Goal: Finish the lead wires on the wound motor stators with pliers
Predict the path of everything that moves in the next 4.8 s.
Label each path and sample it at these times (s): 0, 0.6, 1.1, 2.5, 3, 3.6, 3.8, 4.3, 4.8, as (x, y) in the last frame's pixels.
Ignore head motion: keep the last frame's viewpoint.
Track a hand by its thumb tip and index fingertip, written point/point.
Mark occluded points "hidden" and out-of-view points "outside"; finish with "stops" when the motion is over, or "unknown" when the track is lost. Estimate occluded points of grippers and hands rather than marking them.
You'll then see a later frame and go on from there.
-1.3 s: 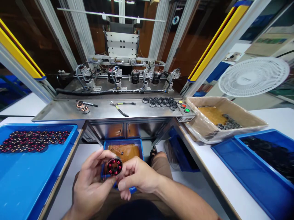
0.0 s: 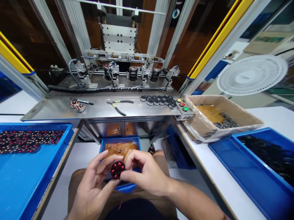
motor stator with red windings: (118, 169) (115, 171) (116, 175) (110, 173) (113, 174) (112, 179) (112, 180) (116, 181) (116, 179)
left hand: (114, 173)/(103, 152) (120, 174)/(116, 163) (117, 179)/(114, 167) (115, 177)/(110, 164) (117, 180)/(112, 165) (118, 180)/(112, 167) (118, 181)/(110, 169) (119, 188)/(118, 170) (124, 184)/(114, 171)
right hand: (119, 177)/(129, 170) (126, 172)/(130, 175) (130, 165)/(131, 170) (121, 178)/(124, 177) (125, 169)/(127, 175) (126, 179)/(124, 181) (125, 190)/(121, 190) (120, 206)/(122, 193) (134, 187)/(129, 182)

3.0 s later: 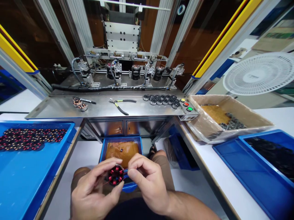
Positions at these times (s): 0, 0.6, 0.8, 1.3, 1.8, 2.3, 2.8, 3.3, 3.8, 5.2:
motor stator with red windings: (115, 175) (114, 180) (114, 181) (119, 183) (118, 182) (117, 176) (120, 173) (121, 172) (121, 181) (116, 169)
left hand: (119, 181)/(114, 166) (120, 181)/(114, 169) (120, 183)/(112, 170) (121, 190)/(121, 171) (126, 185)/(116, 172) (116, 188)/(120, 162) (105, 192)/(105, 186) (118, 188)/(116, 172) (119, 179)/(129, 175) (117, 182)/(113, 161)
right hand: (128, 170)/(129, 177) (128, 181)/(126, 183) (128, 193)/(124, 193) (122, 210)/(124, 196) (137, 190)/(132, 185) (131, 181)/(127, 181) (131, 167)/(131, 174) (133, 174)/(131, 175) (130, 186)/(128, 183) (130, 163)/(130, 170)

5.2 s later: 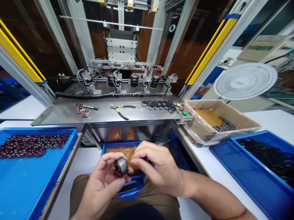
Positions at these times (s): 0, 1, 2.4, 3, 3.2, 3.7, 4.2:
motor stator with red windings: (121, 167) (118, 163) (122, 173) (112, 184) (102, 176) (95, 170) (109, 166)
cutting pliers with green and black handles: (120, 109) (120, 109) (120, 109) (120, 109) (120, 109) (128, 111) (136, 186)
left hand: (122, 178)/(118, 160) (119, 172)/(112, 164) (123, 179)/(122, 166) (112, 192)/(113, 178) (102, 185)/(99, 171) (95, 181)/(89, 171) (109, 174)/(108, 166)
right hand: (133, 160)/(133, 166) (122, 173)/(126, 181) (140, 162)/(143, 171) (124, 132)/(126, 129) (118, 118)/(120, 105) (130, 114)/(125, 111) (135, 212)/(129, 177)

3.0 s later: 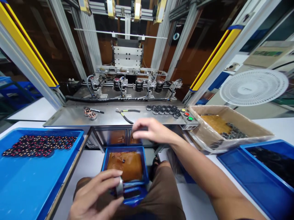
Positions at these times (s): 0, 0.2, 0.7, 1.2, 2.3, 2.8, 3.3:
motor stator with red windings: (119, 186) (110, 177) (102, 172) (116, 169) (119, 174) (121, 176) (121, 179)
cutting pliers with green and black handles: (125, 114) (125, 114) (133, 115) (142, 190) stops
left hand: (118, 195)/(120, 180) (108, 187)/(107, 173) (102, 182)/(97, 172) (116, 177)/(115, 168) (117, 182)/(119, 173) (117, 187)/(120, 177) (119, 186)/(119, 173)
right hand: (131, 135)/(131, 132) (123, 121)/(126, 109) (135, 118)/(130, 114) (141, 218)/(135, 181) (145, 206)/(134, 174) (145, 202)/(131, 175) (147, 203)/(132, 171)

